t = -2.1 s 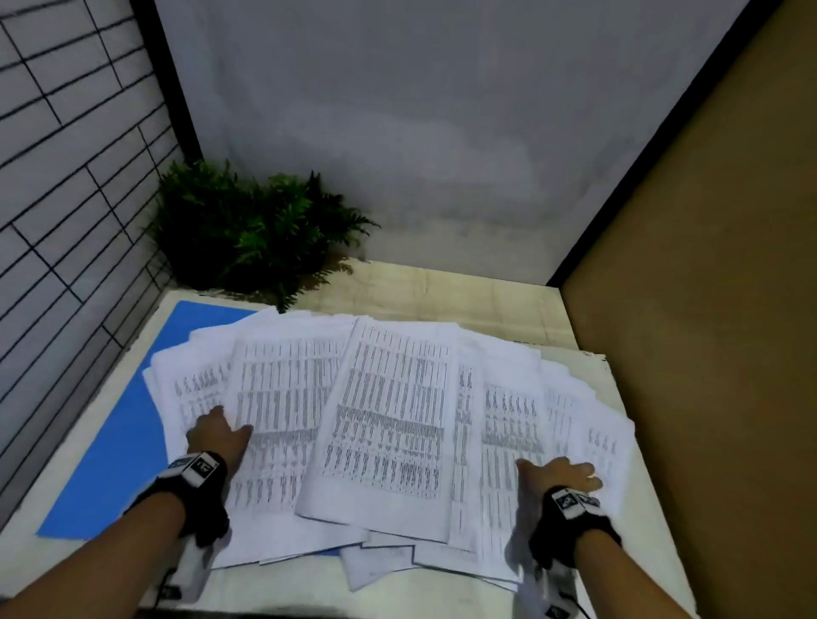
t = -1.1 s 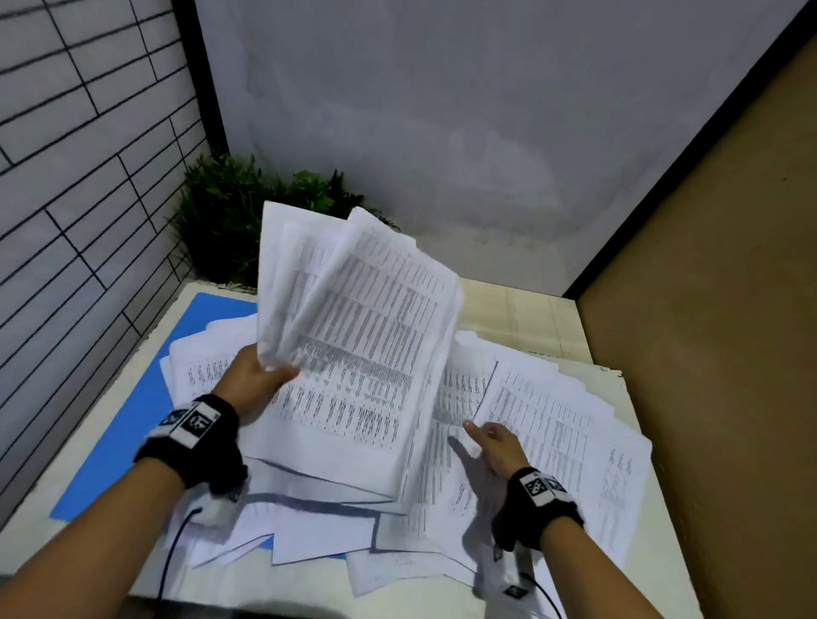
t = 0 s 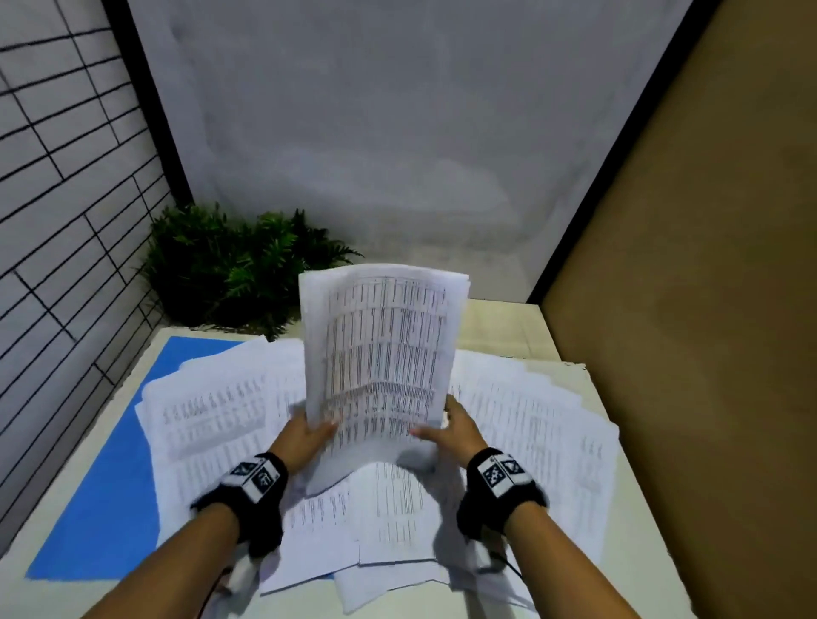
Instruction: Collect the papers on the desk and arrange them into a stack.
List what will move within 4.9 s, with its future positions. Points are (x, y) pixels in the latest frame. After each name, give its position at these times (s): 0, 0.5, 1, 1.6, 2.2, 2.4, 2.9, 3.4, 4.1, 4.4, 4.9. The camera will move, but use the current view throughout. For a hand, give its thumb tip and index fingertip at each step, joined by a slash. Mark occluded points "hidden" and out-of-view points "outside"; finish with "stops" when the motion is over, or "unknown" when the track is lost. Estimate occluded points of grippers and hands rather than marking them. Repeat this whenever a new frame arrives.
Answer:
stack of printed papers: (380, 370) (366, 388) (349, 398) (349, 403) (409, 371) (421, 339) (414, 406) (413, 398) (400, 402) (405, 397) (374, 394)
bunch of printed sheets: (517, 440) (493, 467) (539, 420) (624, 343) (440, 386) (446, 347) hidden hidden hidden hidden hidden
left hand: (343, 418)/(336, 413) (322, 412)/(311, 426) (307, 426)/(296, 440) (307, 427)/(298, 438) (340, 398)/(349, 391) (294, 309)/(349, 331) (384, 398)/(374, 356) (372, 418)/(376, 380) (367, 394)/(359, 360) (376, 398)/(361, 368) (342, 424)/(328, 427)
right hand: (415, 426)/(425, 400) (525, 479)/(556, 476) (589, 418)/(587, 419) (702, 342)/(696, 338) (491, 397)/(488, 382) (489, 371)/(490, 365) (465, 390)/(461, 367) (468, 389)/(468, 361) (499, 322)/(491, 316) (447, 381)/(453, 364) (450, 415)/(473, 398)

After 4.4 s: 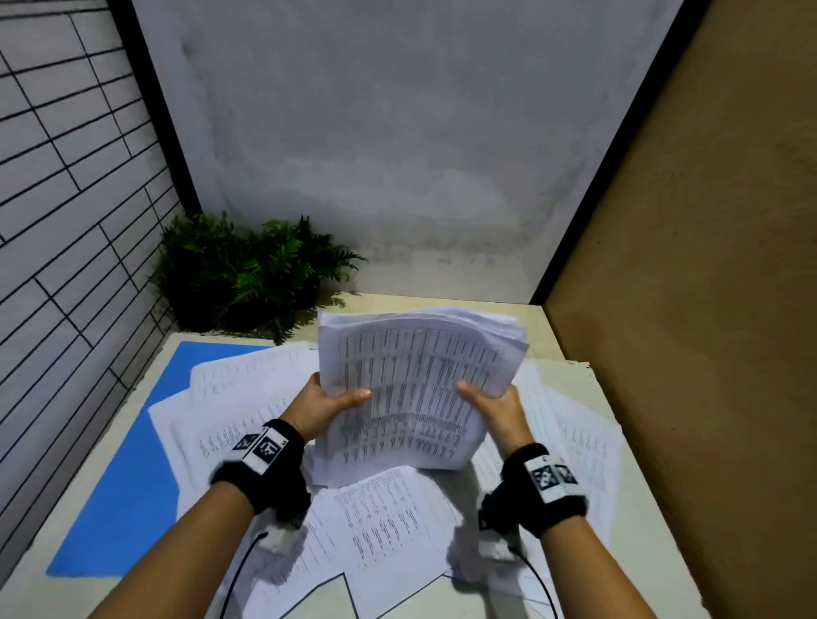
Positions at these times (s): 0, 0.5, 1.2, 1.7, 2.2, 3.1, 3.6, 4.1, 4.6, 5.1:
stack of printed papers: (411, 393) (381, 392) (280, 409) (264, 408) (205, 417) (385, 299) (389, 368) (383, 372) (382, 383) (376, 381)
bunch of printed sheets: hidden (468, 489) (416, 454) (369, 465) (370, 439) (436, 262) hidden hidden hidden hidden
left hand: (383, 393)/(368, 366) (351, 421)/(337, 425) (230, 427)/(223, 434) (211, 427)/(210, 440) (148, 449)/(150, 452) (321, 346)/(322, 328) (348, 364)/(333, 338) (361, 373)/(343, 342) (357, 375)/(338, 348) (355, 372)/(336, 350)
right hand: (452, 375)/(457, 360) (456, 411)/(478, 396) (456, 460)/(472, 458) (376, 497)/(410, 468) (412, 456)/(428, 443) (422, 364)/(442, 359) (430, 359)/(440, 339) (456, 289)/(468, 286) (474, 299)/(481, 285) (430, 284)/(433, 254)

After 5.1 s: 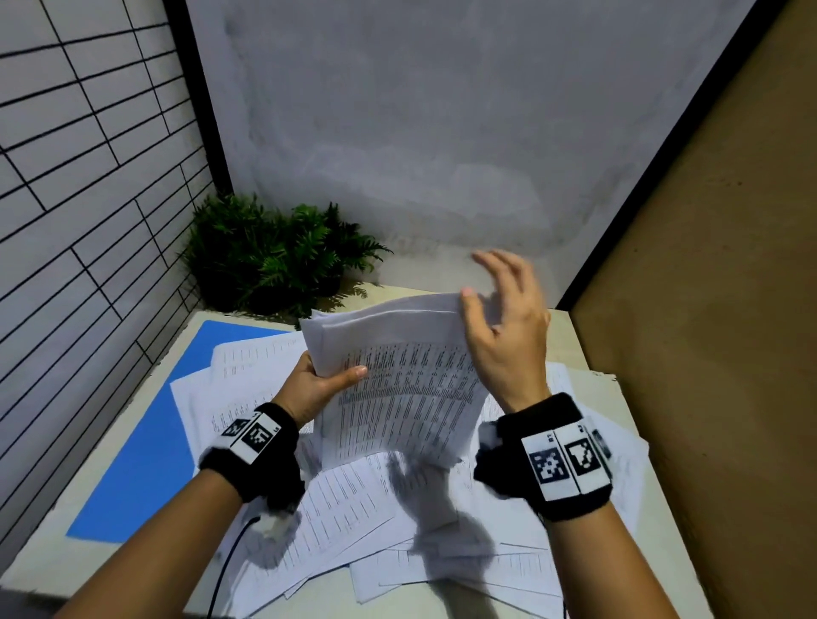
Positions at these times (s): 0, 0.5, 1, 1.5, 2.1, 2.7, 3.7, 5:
stack of printed papers: (398, 380) (399, 381) (406, 366) (385, 377) (340, 407) (356, 421) (377, 413) (420, 372)
bunch of printed sheets: (524, 441) (524, 441) (524, 441) (524, 441) (531, 454) (510, 443) (657, 310) hidden
left hand: (377, 369)/(359, 344) (381, 363)/(358, 347) (378, 360)/(362, 325) (355, 392)/(340, 365) (297, 402)/(281, 414) (319, 412)/(312, 409) (340, 405)/(339, 402) (378, 336)/(371, 306)
right hand: (462, 284)/(468, 253) (450, 317)/(441, 304) (451, 355)/(455, 341) (429, 385)/(433, 367) (577, 480)/(621, 480) (551, 495)/(574, 488) (781, 366)/(768, 356) (472, 348)/(487, 318)

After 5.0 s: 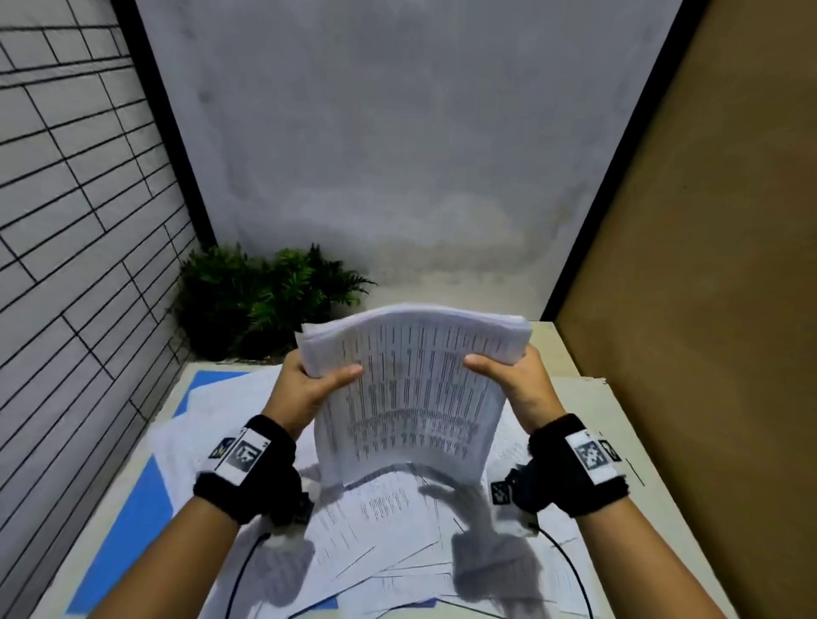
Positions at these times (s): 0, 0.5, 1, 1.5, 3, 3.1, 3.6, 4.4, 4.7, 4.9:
stack of printed papers: (411, 396) (377, 409) (340, 437) (354, 451) (422, 399) (424, 401) (420, 416) (430, 400) (426, 396) (421, 415)
bunch of printed sheets: hidden (487, 456) (468, 440) (519, 382) (428, 463) (442, 452) (469, 434) hidden hidden hidden
left hand: (367, 366)/(358, 338) (333, 419)/(331, 423) (298, 438)/(289, 451) (312, 446)/(309, 452) (382, 383)/(382, 377) (368, 388)/(370, 374) (364, 371)/(367, 369) (385, 369)/(385, 361) (396, 379)/(386, 350) (378, 396)/(375, 354)
right hand: (457, 366)/(468, 337) (476, 451)/(494, 430) (509, 465)/(525, 473) (596, 386)/(605, 388) (481, 397)/(480, 387) (487, 388)/(486, 382) (518, 362)/(512, 373) (450, 316)/(470, 276) (457, 384)/(468, 358) (463, 387)/(470, 363)

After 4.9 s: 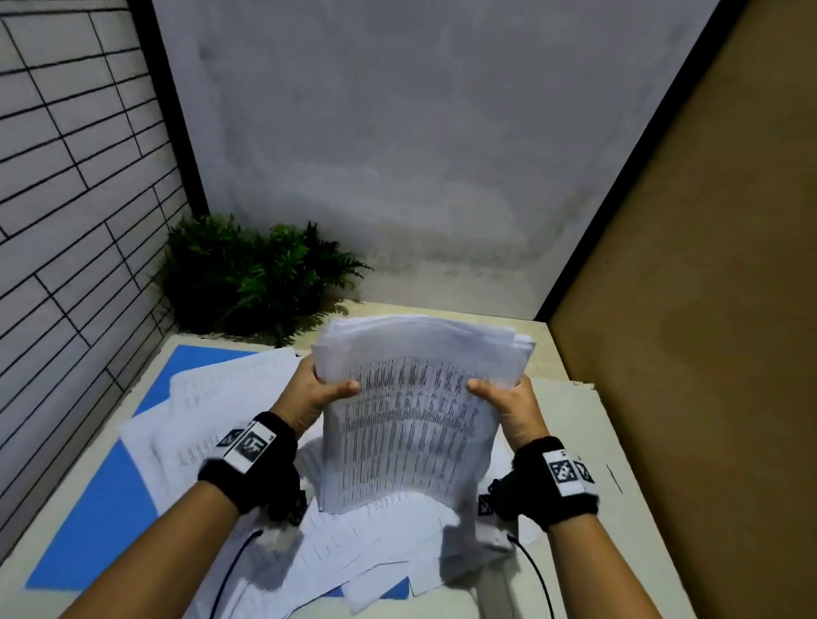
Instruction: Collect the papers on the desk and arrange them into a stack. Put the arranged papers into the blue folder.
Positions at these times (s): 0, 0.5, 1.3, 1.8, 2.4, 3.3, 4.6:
stack of printed papers: (411, 412) (418, 405) (414, 410) (405, 421) (429, 398) (427, 400) (401, 347)
bunch of printed sheets: (204, 428) (204, 428) (204, 428) (204, 428) (264, 488) (246, 438) hidden
left hand: (369, 392)/(368, 345) (386, 412)/(381, 371) (385, 413)/(379, 380) (373, 413)/(364, 394) (222, 464)/(207, 466) (208, 399)/(199, 414) (356, 357)/(346, 342)
right hand: (456, 387)/(465, 362) (457, 392)/(464, 369) (475, 371)/(527, 306) (431, 439)/(436, 408) (461, 412)/(473, 421) (468, 407)/(473, 408) (476, 373)/(472, 354)

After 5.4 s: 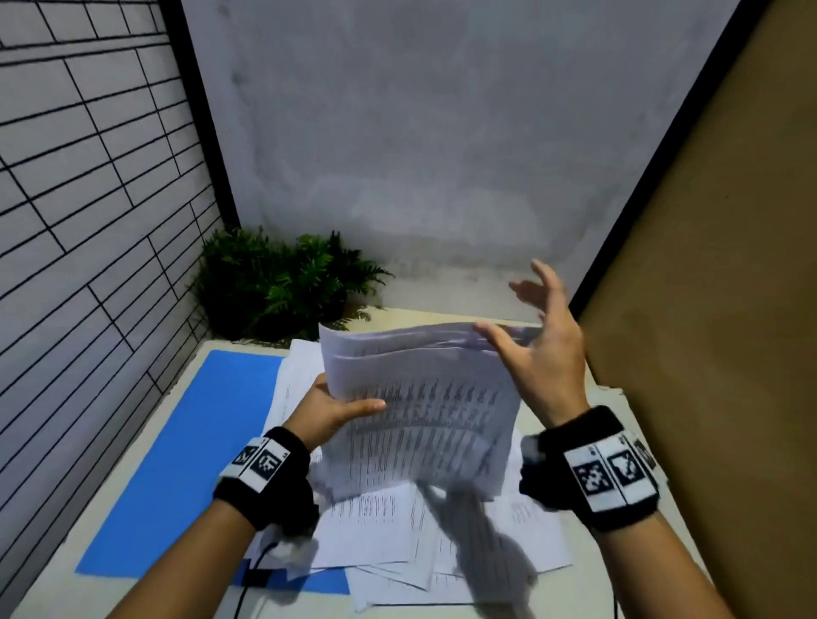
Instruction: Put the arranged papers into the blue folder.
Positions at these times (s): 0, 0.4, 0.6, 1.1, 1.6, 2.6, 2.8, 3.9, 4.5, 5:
stack of printed papers: (421, 411) (416, 416) (424, 414) (425, 381) (416, 405) (397, 396) (392, 418) (390, 402) (402, 412) (398, 414)
left hand: (386, 411)/(378, 370) (380, 399)/(378, 352) (380, 396)/(380, 363) (372, 371)/(372, 348) (383, 397)/(379, 367) (360, 393)/(342, 373) (355, 412)/(344, 396) (362, 407)/(351, 385) (361, 390)/(361, 367) (371, 392)/(369, 357)
right hand: (469, 320)/(532, 259) (400, 376)/(403, 300) (469, 357)/(476, 321) (480, 371)/(485, 359) (476, 363)/(501, 290) (456, 383)/(456, 364) (449, 431)/(462, 415) (452, 379)/(461, 363) (481, 335)/(479, 337) (428, 376)/(457, 285)

